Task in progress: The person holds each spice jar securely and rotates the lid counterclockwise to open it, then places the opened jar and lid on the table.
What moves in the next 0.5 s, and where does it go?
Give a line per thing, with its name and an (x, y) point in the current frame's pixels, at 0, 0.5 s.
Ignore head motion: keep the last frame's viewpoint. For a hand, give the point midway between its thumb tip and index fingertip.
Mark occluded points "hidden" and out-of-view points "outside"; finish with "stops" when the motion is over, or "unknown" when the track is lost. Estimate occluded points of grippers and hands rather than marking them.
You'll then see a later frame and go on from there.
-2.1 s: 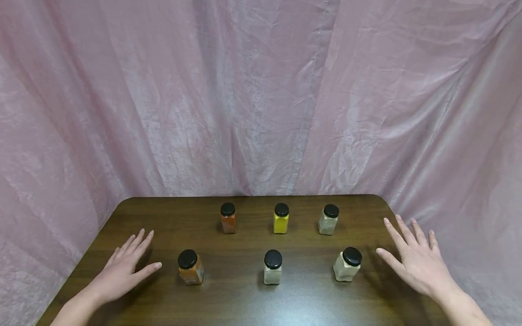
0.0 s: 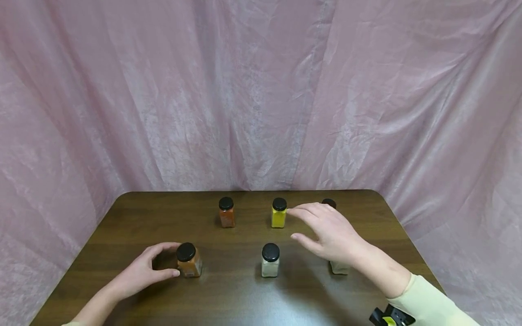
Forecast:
right hand: (287, 222) (245, 226)

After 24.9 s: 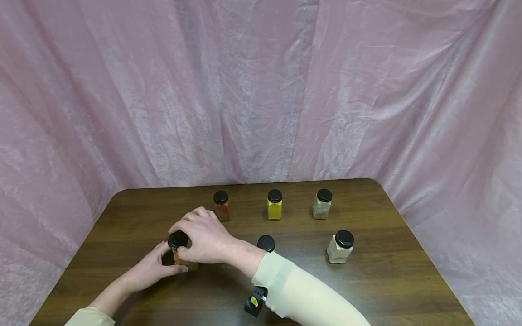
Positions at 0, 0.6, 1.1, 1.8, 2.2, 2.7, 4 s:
black round spice jar lid: (178, 240) (182, 235) (189, 231) (192, 243) (191, 264) (196, 283) (197, 297)
right hand: (174, 241) (180, 236) (186, 232) (190, 242) (187, 265) (192, 282) (191, 298)

